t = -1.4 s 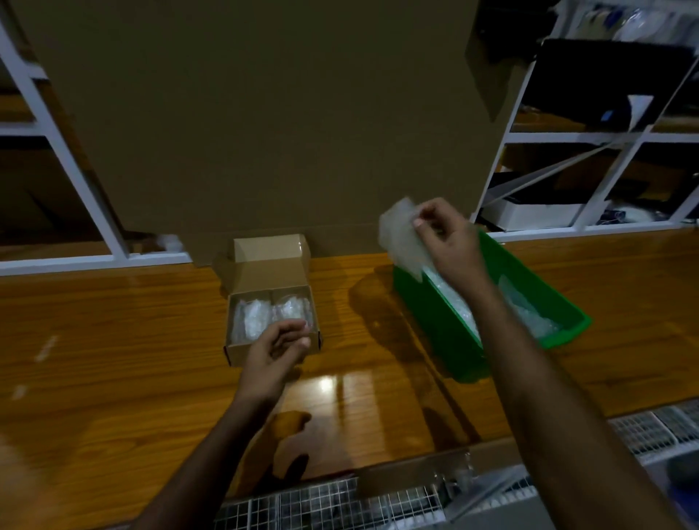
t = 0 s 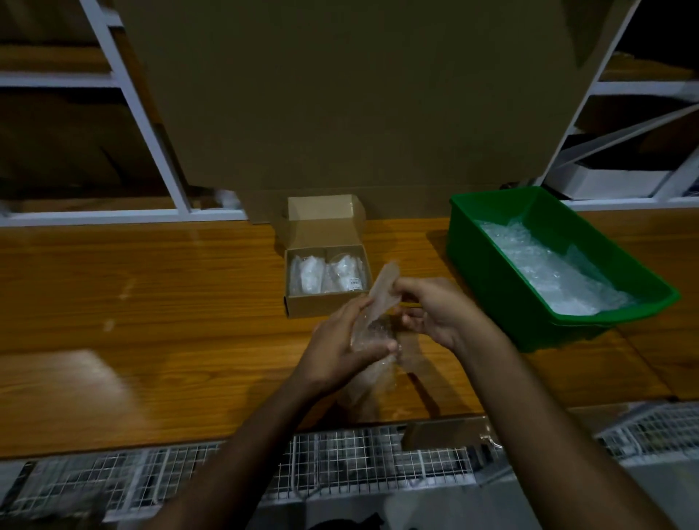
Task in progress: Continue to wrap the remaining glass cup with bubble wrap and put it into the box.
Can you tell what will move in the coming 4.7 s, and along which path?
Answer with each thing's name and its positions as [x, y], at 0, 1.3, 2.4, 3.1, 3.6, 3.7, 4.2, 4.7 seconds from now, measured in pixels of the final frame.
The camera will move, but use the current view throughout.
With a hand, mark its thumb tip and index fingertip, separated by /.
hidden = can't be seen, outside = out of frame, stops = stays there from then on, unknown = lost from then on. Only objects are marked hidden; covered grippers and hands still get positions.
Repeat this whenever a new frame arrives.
clear bubble wrap sheet: [376, 317] [369, 336] [357, 328] [365, 346] [364, 364] [366, 367] [372, 371] [376, 376]
left hand: [393, 337]/[376, 296] [329, 305]/[330, 292] [325, 305]/[335, 305] [320, 312]/[337, 328] [330, 369]/[326, 344] [335, 365]/[326, 338] [345, 359]/[333, 308] [341, 358]/[335, 326]
right hand: [388, 288]/[387, 291] [397, 305]/[389, 288] [367, 382]/[368, 331] [388, 337]/[375, 328] [376, 357]/[375, 349] [381, 345]/[376, 338] [414, 380]/[401, 370] [416, 393]/[401, 381]

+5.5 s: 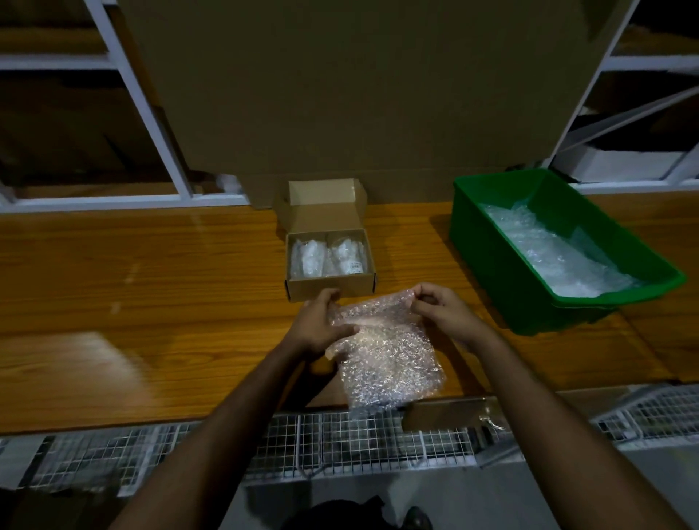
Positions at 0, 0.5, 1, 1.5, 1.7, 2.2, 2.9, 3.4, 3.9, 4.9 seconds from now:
clear bubble wrap sheet: [386, 350] [369, 332] [366, 316] [368, 333] [366, 324] [361, 334] [354, 317] [343, 301] [351, 316] [379, 320]
left hand: [358, 329]/[338, 289] [340, 296]/[339, 276] [334, 315]/[338, 316] [313, 297]/[334, 291] [342, 325]/[332, 295] [333, 335]/[313, 287] [348, 319]/[342, 308] [339, 314]/[349, 313] [344, 318]/[351, 313] [381, 309]/[378, 292]
right hand: [407, 307]/[411, 308] [393, 315]/[391, 315] [391, 321]/[388, 311] [422, 325]/[389, 324] [397, 304]/[385, 285] [385, 336]/[387, 330] [363, 321]/[370, 312] [347, 325]/[348, 311] [367, 308]/[363, 300] [396, 301]/[386, 292]

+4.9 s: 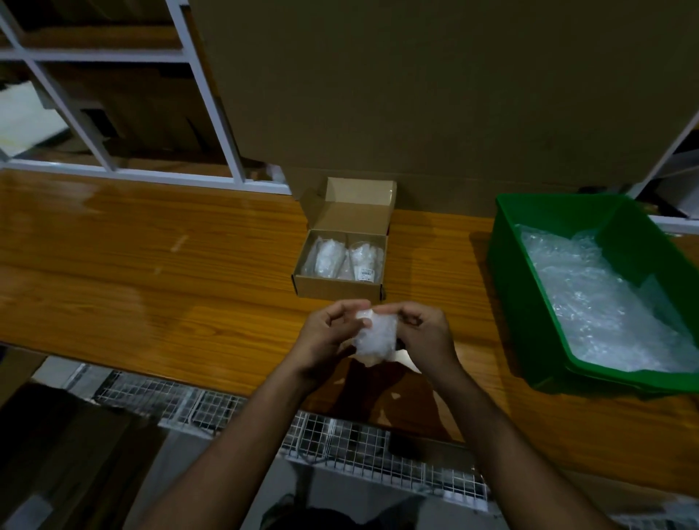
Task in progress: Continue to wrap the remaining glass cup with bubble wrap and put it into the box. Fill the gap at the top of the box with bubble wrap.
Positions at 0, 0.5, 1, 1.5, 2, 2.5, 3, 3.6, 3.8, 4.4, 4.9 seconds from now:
clear bubble wrap sheet: [376, 334] [347, 297] [351, 258] [346, 260] stops
clear bubble wrap sheet: hidden hidden hidden hidden hidden hidden hidden [594, 324] [594, 298] [384, 256] [347, 302]
left hand: [368, 325]/[370, 307] [334, 293]/[331, 266] [313, 265]/[313, 254] [317, 267]/[311, 257] [320, 266]/[314, 249] [327, 269]/[331, 254] [406, 287]/[415, 270] [415, 315]/[421, 293] [419, 306]/[424, 284] [336, 296]/[340, 287] [319, 321]/[313, 315]
right hand: [388, 319]/[377, 308] [346, 295]/[356, 281] [345, 254]/[359, 236] [336, 258]/[344, 255] [341, 262]/[342, 250] [364, 246]/[365, 238] [597, 250]/[600, 244] [585, 301]/[578, 272] [591, 256]/[594, 220] [335, 365]/[341, 308] [391, 320]/[374, 331]

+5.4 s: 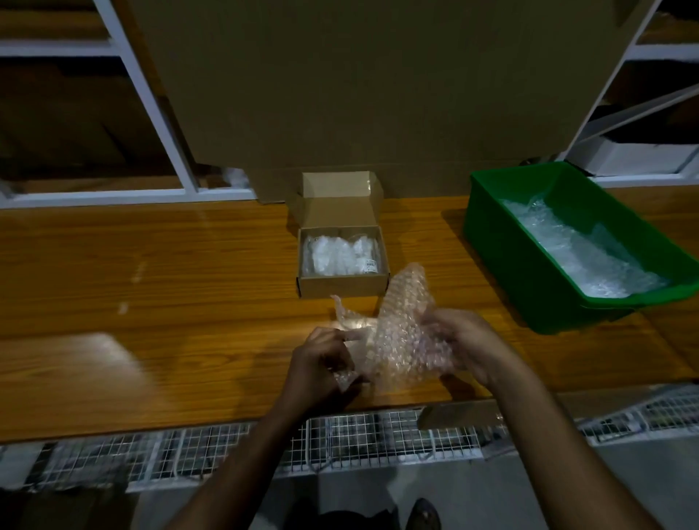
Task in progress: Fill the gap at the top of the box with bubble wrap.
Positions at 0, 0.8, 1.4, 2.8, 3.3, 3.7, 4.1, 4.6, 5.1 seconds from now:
clear bubble wrap sheet: [395, 333] [375, 352] [375, 331] [385, 368] [390, 340] [364, 315] [367, 317] [363, 343] [347, 317]
left hand: [375, 370]/[349, 366] [336, 313]/[345, 301] [335, 274]/[341, 267] [346, 330]/[361, 316] [361, 330]/[357, 315] [329, 306]/[331, 300] [312, 310]/[324, 296] [308, 306]/[317, 289] [347, 303]/[344, 295]
right hand: [417, 312]/[416, 326] [395, 306]/[393, 298] [403, 281]/[398, 273] [418, 343]/[423, 322] [428, 308]/[434, 308] [401, 322]/[396, 321] [409, 301]/[400, 289] [395, 306]/[395, 315] [366, 311]/[352, 308]

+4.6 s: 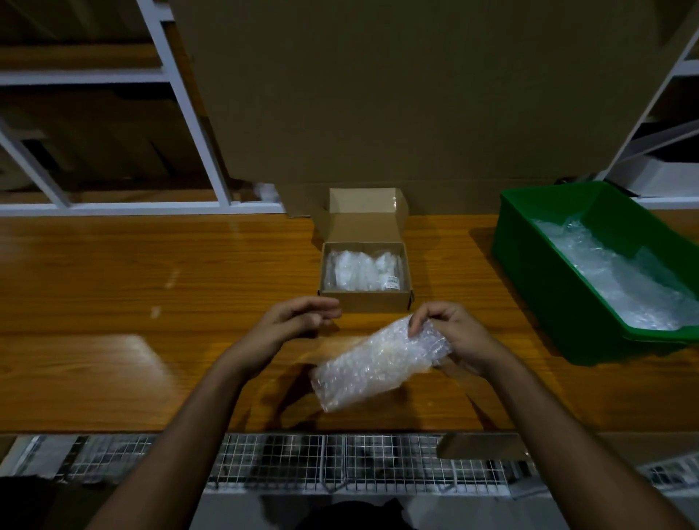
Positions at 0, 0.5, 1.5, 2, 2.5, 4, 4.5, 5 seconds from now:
clear bubble wrap sheet: [380, 362] [365, 334] [376, 319] [373, 310] [366, 301] [384, 342] [389, 346] [403, 344]
left hand: [326, 320]/[336, 303] [366, 319]/[363, 311] [371, 317]/[368, 304] [378, 320]/[372, 304] [369, 312]/[382, 318] [389, 364]/[398, 340] [395, 357]/[391, 331] [397, 349]/[396, 344]
right hand: [415, 325]/[414, 335] [385, 329]/[371, 324] [387, 323]/[378, 310] [380, 317]/[389, 311] [376, 339]/[373, 312] [401, 346]/[394, 319] [394, 341]/[392, 330] [412, 336]/[411, 325]

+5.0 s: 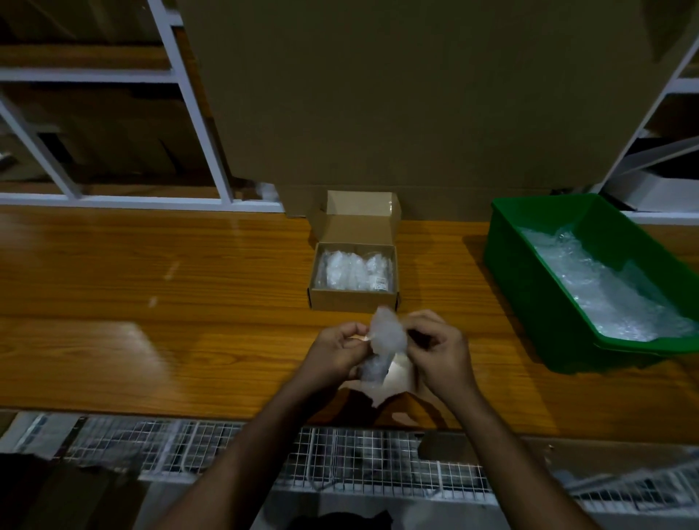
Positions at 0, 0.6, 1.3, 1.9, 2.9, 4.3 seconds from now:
clear bubble wrap sheet: [383, 342] [426, 331] [412, 345] [360, 274] [342, 263] [344, 262]
left hand: [378, 347]/[378, 343] [419, 357]/[419, 342] [399, 342]/[411, 335] [356, 286]/[346, 272] [337, 249]/[342, 247] [337, 250]/[339, 244]
right hand: [391, 335]/[390, 324] [423, 330]/[419, 313] [410, 334]/[408, 325] [358, 289]/[365, 300] [357, 256]/[353, 252] [360, 260]/[360, 248]

